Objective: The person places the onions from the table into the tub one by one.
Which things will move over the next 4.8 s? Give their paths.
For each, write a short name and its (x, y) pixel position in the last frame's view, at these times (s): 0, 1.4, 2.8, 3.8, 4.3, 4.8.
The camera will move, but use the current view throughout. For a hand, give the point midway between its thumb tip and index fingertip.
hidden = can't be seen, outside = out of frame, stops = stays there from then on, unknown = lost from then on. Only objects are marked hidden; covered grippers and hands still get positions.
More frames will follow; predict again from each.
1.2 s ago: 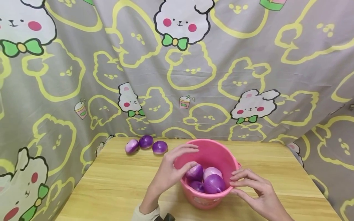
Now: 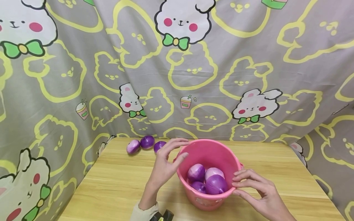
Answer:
left hand: (189, 150) (183, 145) (174, 144) (168, 144) stops

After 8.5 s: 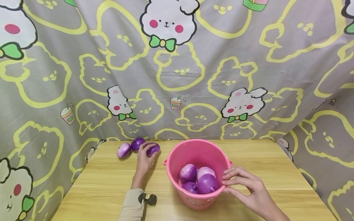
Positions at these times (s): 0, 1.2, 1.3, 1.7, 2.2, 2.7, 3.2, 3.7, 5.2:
purple onion: (153, 149) (151, 147) (151, 147) (151, 145) (151, 144) (151, 143) stops

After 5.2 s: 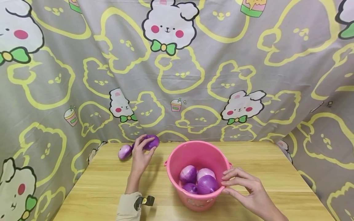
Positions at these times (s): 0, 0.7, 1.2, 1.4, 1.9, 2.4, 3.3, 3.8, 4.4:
purple onion: (151, 142) (150, 140) (150, 138) (150, 138) (150, 138) (151, 137) (152, 137) (154, 137) (161, 139)
left hand: (154, 144) (154, 142) (153, 141) (153, 141) (154, 141) (154, 141) (155, 141) (156, 142) (163, 144)

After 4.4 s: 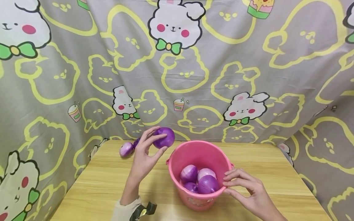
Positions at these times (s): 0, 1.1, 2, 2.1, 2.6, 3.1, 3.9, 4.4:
purple onion: (164, 138) (175, 143) (182, 148) (183, 149) (185, 150) (186, 152) (187, 157) (188, 161)
left hand: (166, 143) (175, 149) (183, 154) (183, 154) (185, 155) (187, 157) (189, 162) (190, 165)

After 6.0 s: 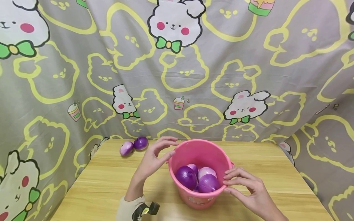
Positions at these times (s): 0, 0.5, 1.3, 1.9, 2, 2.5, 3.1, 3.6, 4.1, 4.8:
left hand: (176, 150) (170, 145) (167, 143) (164, 139) (163, 138) (162, 138) (161, 141) (161, 142) stops

